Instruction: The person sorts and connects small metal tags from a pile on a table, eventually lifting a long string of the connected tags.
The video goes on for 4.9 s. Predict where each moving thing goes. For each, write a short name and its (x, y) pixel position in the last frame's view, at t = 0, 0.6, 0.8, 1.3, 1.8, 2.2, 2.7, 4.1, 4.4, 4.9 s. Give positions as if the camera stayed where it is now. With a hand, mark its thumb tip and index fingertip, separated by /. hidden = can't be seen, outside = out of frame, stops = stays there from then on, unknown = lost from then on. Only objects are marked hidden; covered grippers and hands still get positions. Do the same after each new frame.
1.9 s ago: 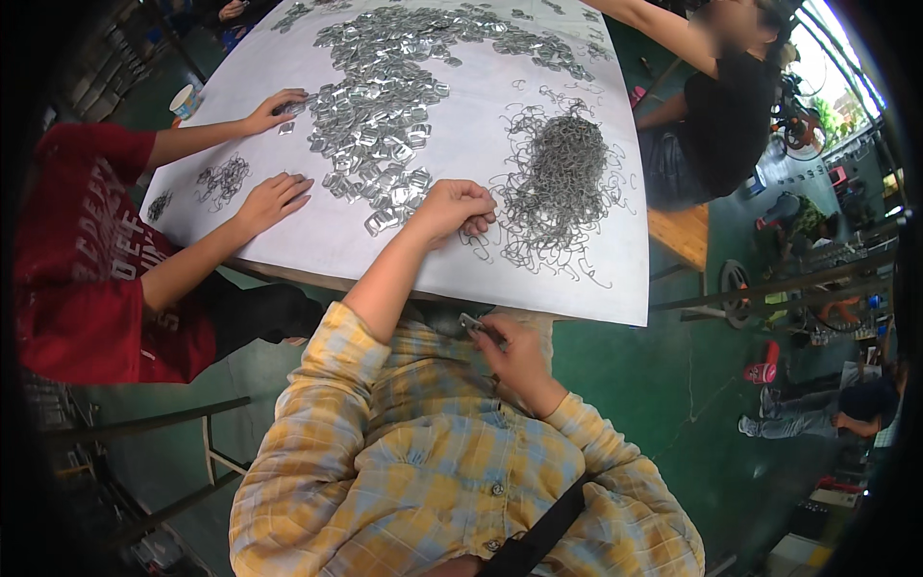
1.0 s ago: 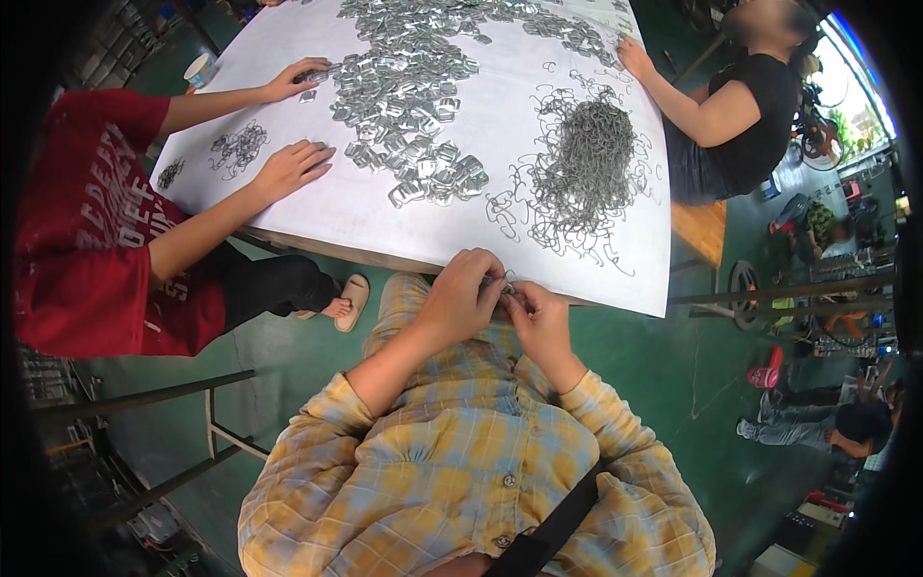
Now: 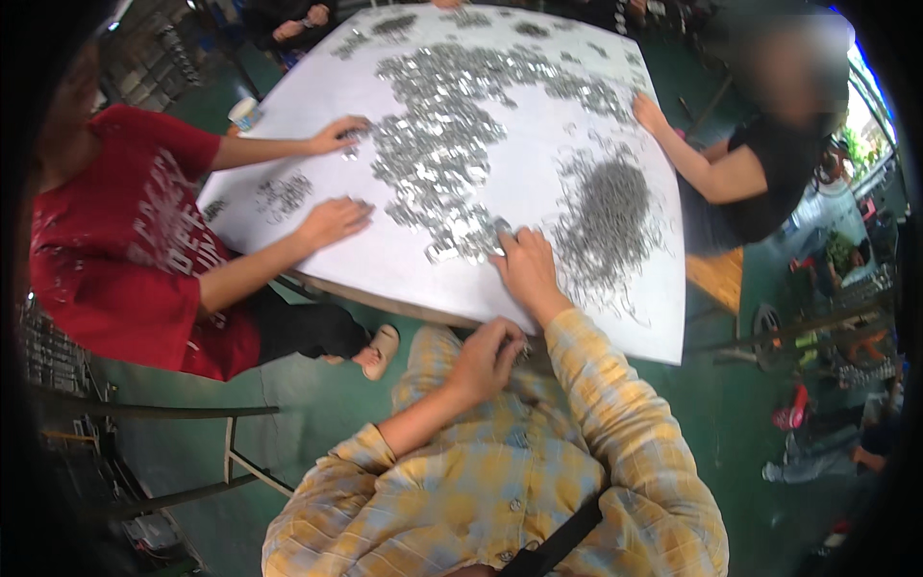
small metal tag: (503, 231) (514, 251) (527, 267) (536, 317) (535, 333) (539, 341) (536, 342) hidden hidden hidden
left hand: (512, 340)/(512, 336) (519, 337)/(516, 331) (520, 335)/(519, 329) (517, 337)/(518, 329) (507, 312)/(513, 301) (497, 250)/(499, 244) (514, 258)/(516, 257) (521, 330)/(521, 322) (526, 335)/(524, 322) (511, 349)/(513, 338)
right hand: (496, 259)/(503, 238) (508, 259)/(512, 243) (518, 277)/(518, 252) (542, 337)/(531, 296) (543, 345)/(538, 328) (546, 352)/(541, 335) (547, 352)/(541, 336) (539, 344)/(551, 320) (537, 343)/(549, 321) (480, 269)/(493, 252)

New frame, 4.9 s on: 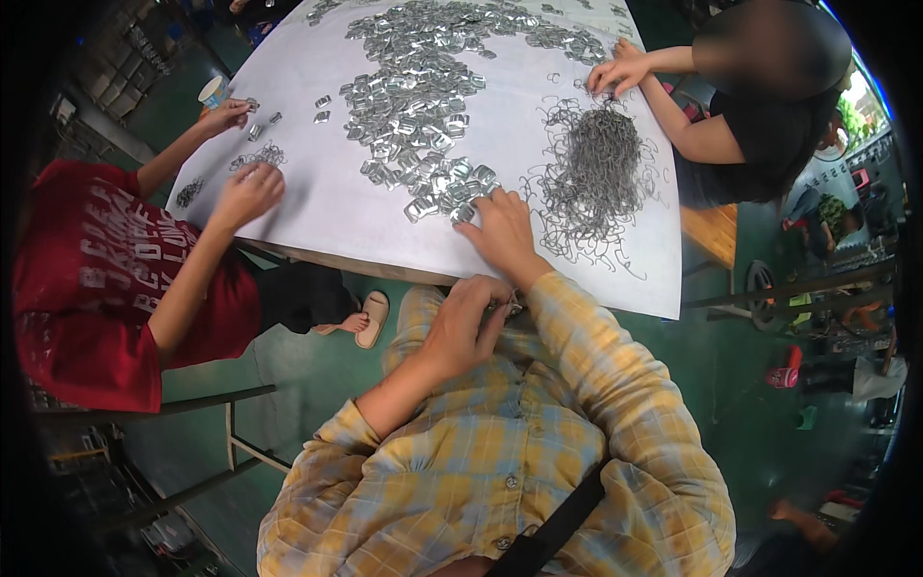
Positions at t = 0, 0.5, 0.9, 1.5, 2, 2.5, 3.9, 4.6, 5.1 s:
small metal tag: (463, 213) (521, 263) (518, 274) (525, 288) (521, 282) hidden hidden hidden hidden
small metal tag: hidden hidden hidden hidden hidden hidden (479, 174) (543, 274) (538, 286)
left hand: (502, 309)/(503, 298) (498, 293)/(500, 283) (501, 300)/(504, 291) (498, 211)/(495, 212) (478, 213)/(478, 213) (494, 286)/(495, 276) (486, 302)/(492, 300) (508, 300)/(514, 292) (508, 301)/(514, 293)
right hand: (465, 226)/(478, 207) (521, 278)/(519, 266) (518, 292)/(517, 279) (533, 298)/(534, 290) (526, 296)/(529, 289) (517, 294)/(520, 285) (488, 191)/(489, 190) (536, 286)/(537, 276) (536, 301)/(536, 288)

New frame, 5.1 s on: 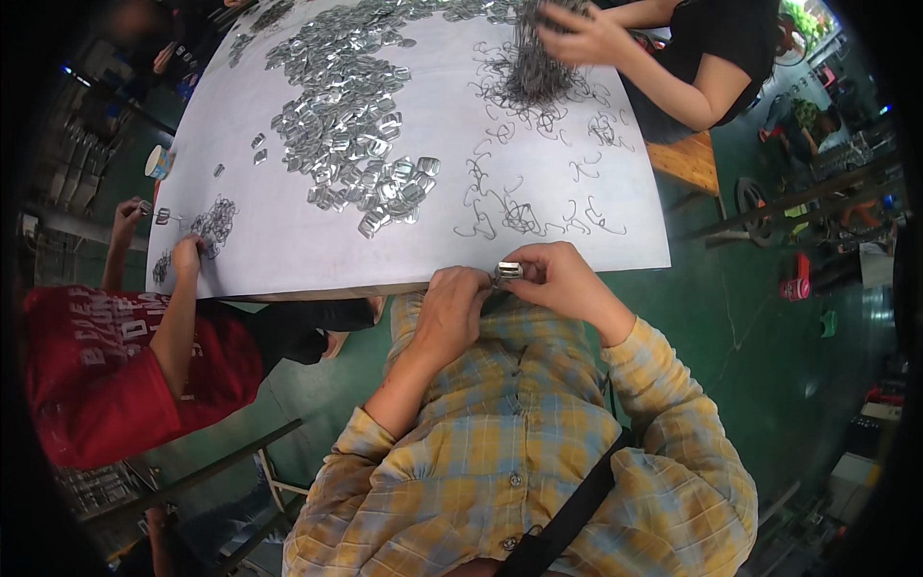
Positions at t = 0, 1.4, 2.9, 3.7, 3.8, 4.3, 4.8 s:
small metal tag: (508, 270) (497, 267) (486, 278) hidden hidden hidden hidden
small metal tag: hidden hidden hidden (426, 183) (430, 183) (480, 260) (501, 266)
left hand: (482, 293)/(484, 284) (479, 293)/(479, 284) (473, 280)/(468, 273) (471, 297)/(471, 294) (472, 297)/(472, 293) (477, 286)/(472, 279) (454, 202)/(458, 193)
right hand: (509, 287)/(507, 273) (503, 283)/(510, 274) (491, 288)/(492, 278) (437, 195)/(430, 184) (442, 193)/(436, 183) (492, 273)/(493, 265) (513, 275)/(514, 270)

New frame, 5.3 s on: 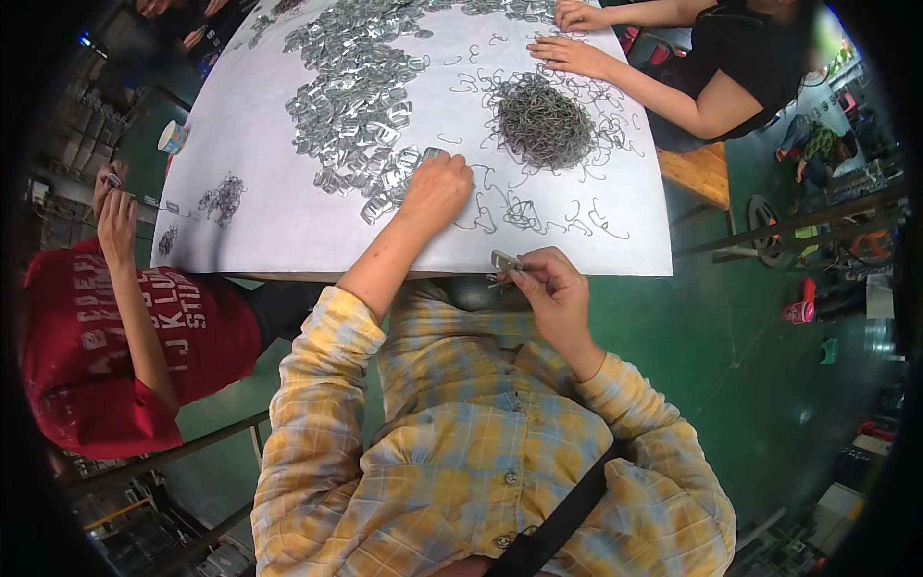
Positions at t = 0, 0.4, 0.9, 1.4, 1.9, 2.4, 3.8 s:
string of linked metal tags: (503, 268) (484, 273) (492, 277) (500, 269) (486, 259) (271, 328) outside
small metal tag: (506, 261) (486, 267) (490, 270) hidden hidden hidden hidden
left hand: (460, 182)/(458, 183) (458, 192)/(456, 193) (450, 205)/(453, 197) (469, 272)/(466, 264) (441, 265)/(444, 258) unknown
right hand: (516, 274)/(516, 268) (501, 280)/(501, 273) (503, 280)/(504, 274) (492, 278)/(493, 275) (490, 262)/(492, 252) (445, 249)/(439, 207) (479, 232)/(436, 196)

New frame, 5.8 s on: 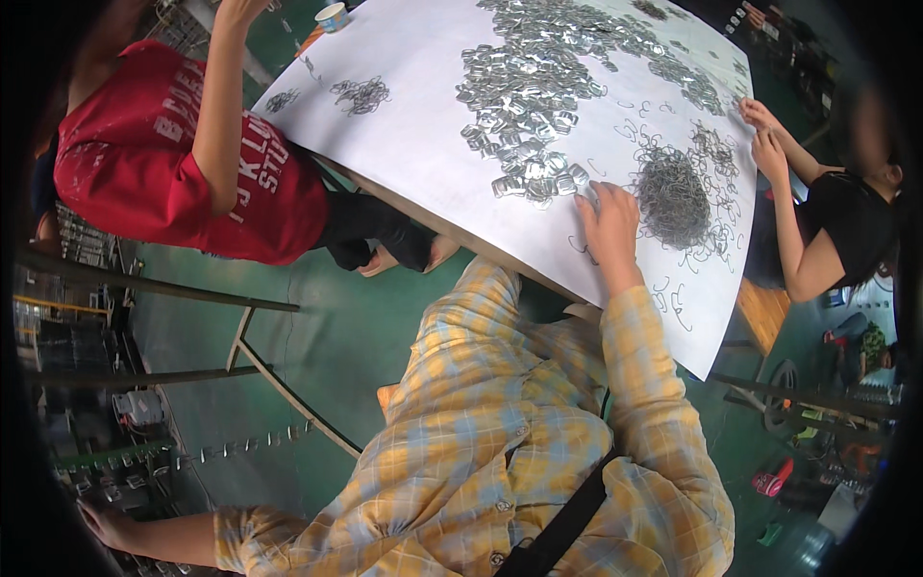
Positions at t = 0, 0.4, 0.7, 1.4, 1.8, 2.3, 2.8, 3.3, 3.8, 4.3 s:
string of linked metal tags: hidden (196, 379) (243, 324) (417, 255) (430, 231) (430, 234) (429, 237) (428, 241) (361, 258) (130, 384)
small metal tag: (588, 193) (587, 166) (532, 177) (416, 220) (431, 228) (430, 228) (429, 228) (427, 229) hidden hidden
right hand: (579, 201)/(592, 185) (577, 177)/(590, 165) (532, 187)/(534, 173) (425, 235)/(414, 208) (440, 243)/(430, 216) (447, 252)/(442, 240) (453, 249)/(453, 229) (435, 243)/(433, 220) (472, 224)/(485, 181) (508, 236)/(490, 177)

